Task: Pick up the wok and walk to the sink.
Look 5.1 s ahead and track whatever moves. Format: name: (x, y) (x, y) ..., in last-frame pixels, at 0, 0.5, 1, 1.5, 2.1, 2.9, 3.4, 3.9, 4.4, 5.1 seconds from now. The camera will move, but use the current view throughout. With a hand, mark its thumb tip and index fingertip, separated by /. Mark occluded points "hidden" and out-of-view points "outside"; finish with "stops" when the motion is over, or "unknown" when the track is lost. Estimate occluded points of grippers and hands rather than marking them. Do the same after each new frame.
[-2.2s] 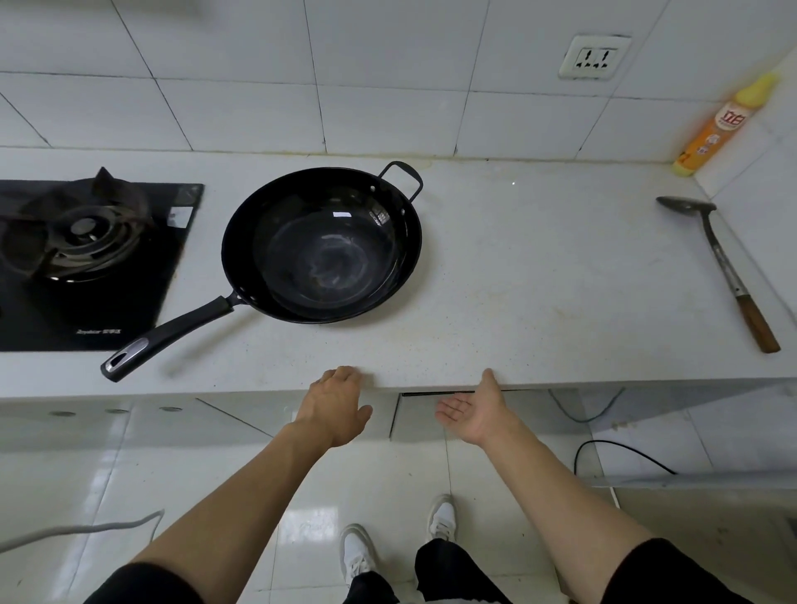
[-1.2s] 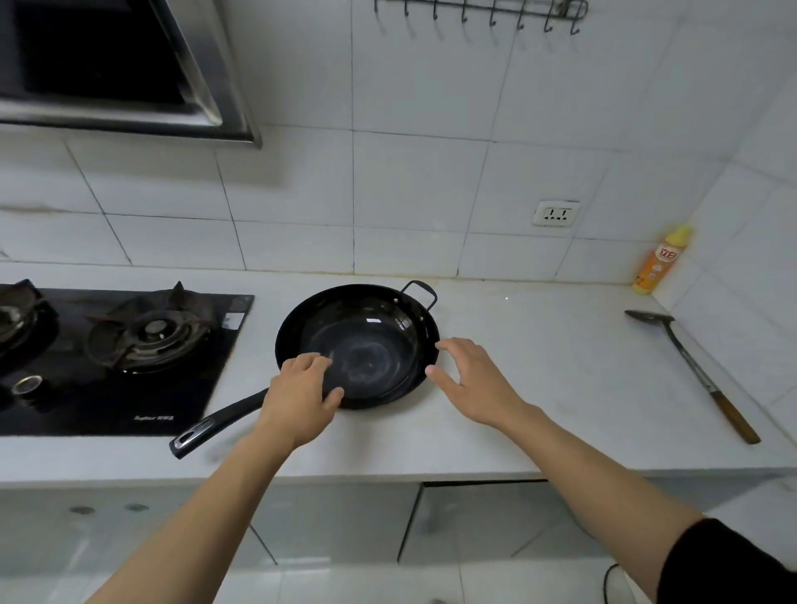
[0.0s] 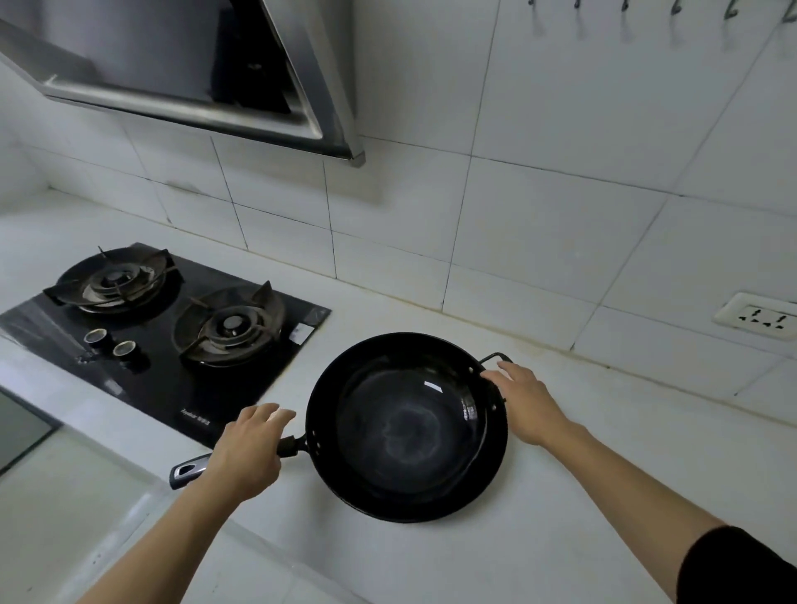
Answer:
black wok with long handle: (406, 426) (407, 427) (408, 427) (407, 426) (405, 420) (313, 369) (45, 402) outside outside outside
left hand: (272, 450)/(292, 405) (279, 459)/(296, 415) (295, 450)/(302, 406) (283, 447)/(308, 403) (268, 434)/(304, 393) (118, 424)/(168, 359) outside outside outside outside
right hand: (503, 405)/(483, 371) (519, 409)/(475, 377) (493, 429)/(481, 373) (496, 430)/(489, 385) (493, 421)/(493, 385) (420, 354)/(420, 314) (200, 359)/(193, 326) (33, 328)/(8, 291) outside outside

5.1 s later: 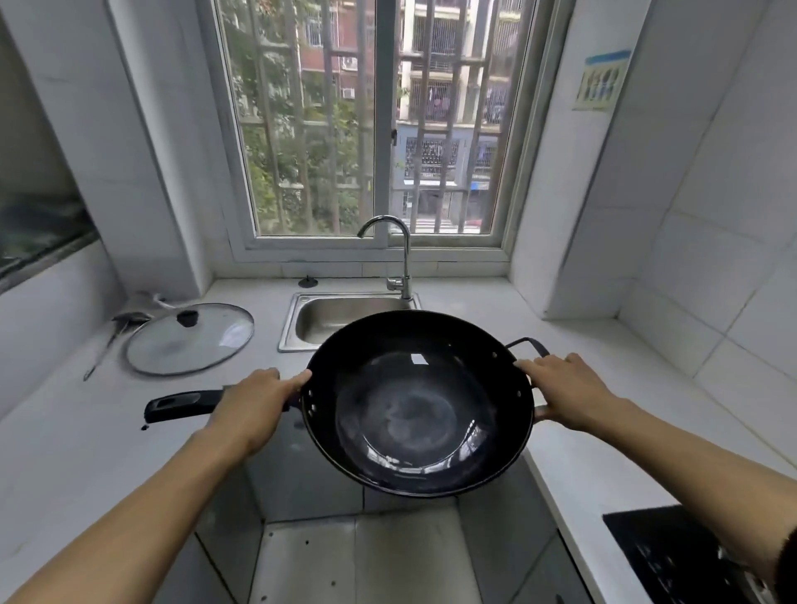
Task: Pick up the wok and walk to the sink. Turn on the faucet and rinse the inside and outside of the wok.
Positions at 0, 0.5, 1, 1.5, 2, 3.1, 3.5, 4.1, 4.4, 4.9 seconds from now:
black wok with long handle: (417, 403) (395, 327) (373, 306) (352, 291) (355, 290) (355, 304) (352, 306) (350, 310) (349, 308) (353, 314)
left hand: (276, 398)/(319, 362) (293, 316)/(323, 294) (284, 296)/(311, 280) (281, 278)/(303, 268) (290, 279)/(307, 269) (290, 295)/(307, 286) (288, 297)/(307, 286) (277, 321)/(300, 308) stops
right hand: (520, 414)/(513, 374) (468, 333)/(464, 308) (433, 313)/(430, 293) (407, 299)/(407, 282) (407, 296)/(406, 282) (409, 309)/(404, 299) (406, 313)/(401, 301) (409, 306)/(399, 299) (399, 292)/(393, 287) (383, 280)/(383, 272)

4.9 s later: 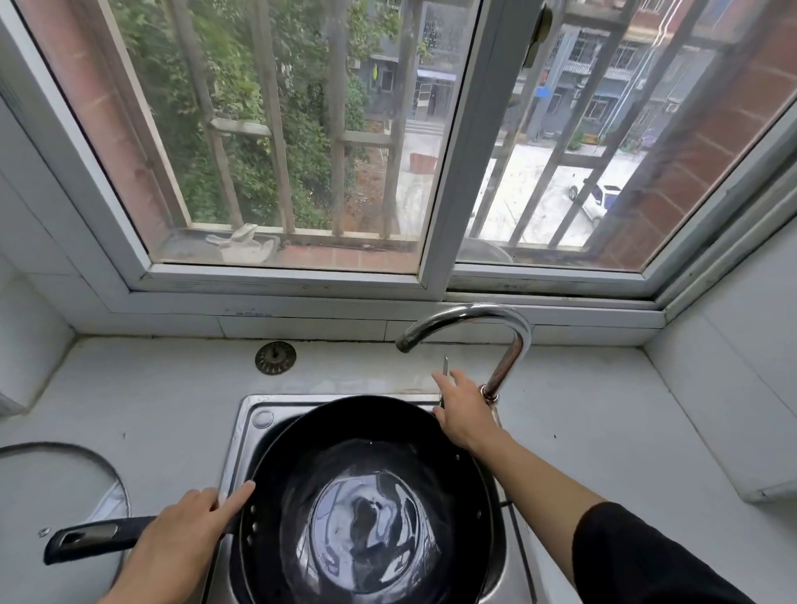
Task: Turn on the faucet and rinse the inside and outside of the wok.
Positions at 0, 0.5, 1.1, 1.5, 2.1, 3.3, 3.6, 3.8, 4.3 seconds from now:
black wok with long handle: (370, 511) (368, 506) (370, 513) (369, 513) (371, 516) (369, 519) (368, 525) stops
chrome faucet lever: (447, 376) (445, 374) (441, 378) (438, 378) (438, 378) (438, 380) (447, 408) stops
right hand: (439, 405)/(437, 377) (451, 407)/(436, 388) (455, 416)/(440, 399) (456, 417)/(438, 398) (455, 417)/(439, 399) (451, 415)/(432, 388) (473, 462)/(452, 430) (506, 506)/(474, 453) (503, 528)/(476, 479)

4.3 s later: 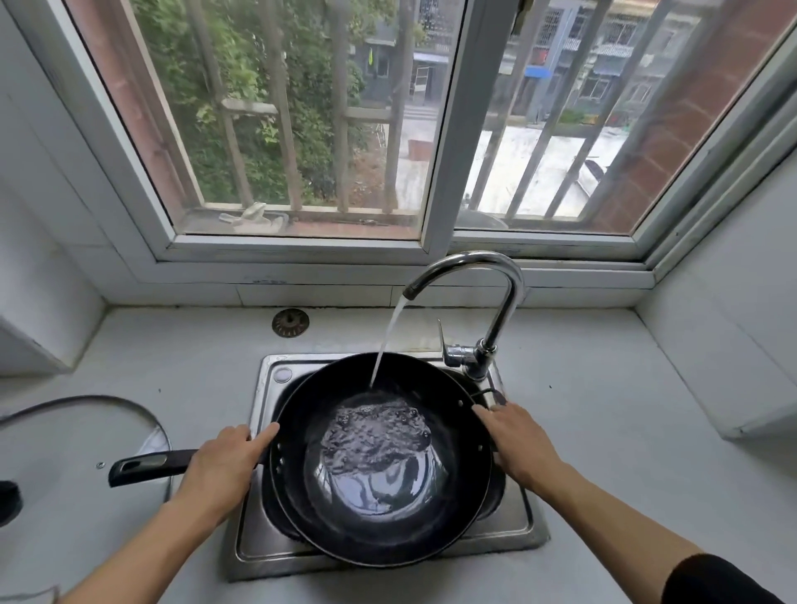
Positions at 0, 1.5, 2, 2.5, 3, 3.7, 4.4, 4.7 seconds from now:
black wok with long handle: (381, 458) (403, 453) (434, 438) (442, 435) (433, 430) (406, 419) (387, 431) (388, 441)
left hand: (219, 503)/(270, 446) (243, 485)/(285, 431) (292, 444)/(327, 405) (302, 442)/(336, 401) (292, 424)/(328, 383) (265, 393)/(278, 398) (237, 411)/(256, 410) (236, 426)/(255, 426)
right hand: (502, 457)/(477, 418) (540, 428)/(523, 421) (596, 417)/(560, 403) (609, 415)/(579, 404) (602, 432)/(567, 408) (553, 416)/(522, 401) (528, 423)/(487, 360) (523, 429)/(488, 401)

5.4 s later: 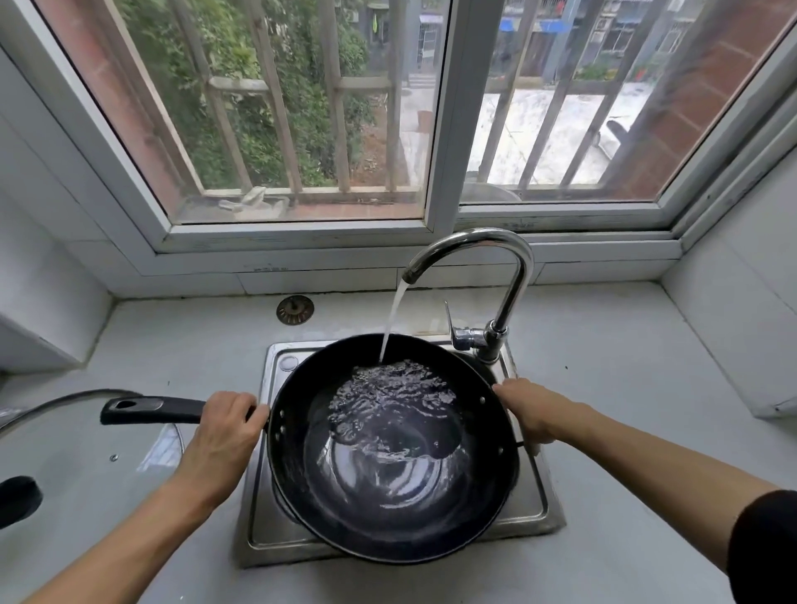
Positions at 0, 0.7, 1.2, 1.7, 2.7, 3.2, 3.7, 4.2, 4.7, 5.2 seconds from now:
black wok with long handle: (392, 447) (386, 441) (393, 401) (415, 383) (443, 374) (453, 373) (450, 371) (395, 353) (336, 344) (293, 338)
left hand: (222, 439)/(253, 421) (227, 425)/(252, 417) (233, 397)/(260, 383) (263, 398)/(288, 378) (298, 388)/(315, 376) (317, 384)/(327, 375) (321, 365)/(327, 360) (254, 354)/(268, 346) (188, 347)/(202, 334) (130, 343)/(148, 325)
right hand: (532, 463)/(502, 408) (522, 447)/(484, 375) (524, 413)/(490, 334) (559, 400)/(516, 323) (600, 412)/(556, 331) (611, 412)/(573, 340) (593, 428)/(573, 358) (518, 398)/(514, 338) (462, 387)/(456, 323) (423, 375)/(419, 314)

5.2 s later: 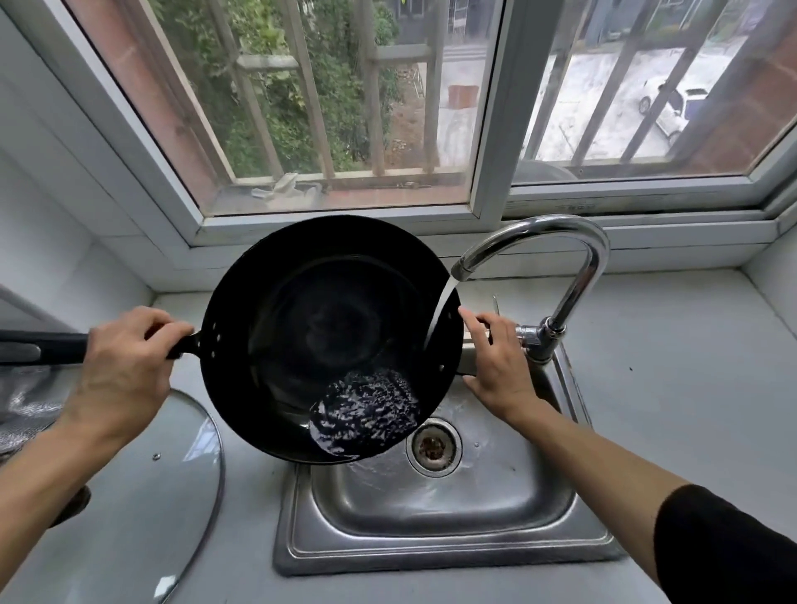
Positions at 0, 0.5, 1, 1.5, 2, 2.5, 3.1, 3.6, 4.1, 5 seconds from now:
black wok with long handle: (330, 339) (310, 355) (326, 419) (388, 475) (438, 490) (467, 462) (471, 479) (436, 504) (423, 498) (428, 403)
left hand: (164, 346)/(181, 327) (131, 368)/(149, 339) (147, 423)/(168, 385) (212, 470)/(231, 440) (274, 472)/(289, 449) (312, 447)/(326, 424) (310, 446)/(323, 428) (268, 479)/(286, 458) (266, 488)/(263, 477) (280, 427)/(286, 401)
right hand: (470, 378)/(466, 311) (450, 380)/(440, 311) (470, 433)/(460, 362) (542, 477)/(512, 397) (617, 485)/(573, 407) (649, 457)/(608, 372) (692, 482)/(703, 446) (614, 489)/(645, 462) (595, 454)/(605, 443) (578, 384)/(582, 383)

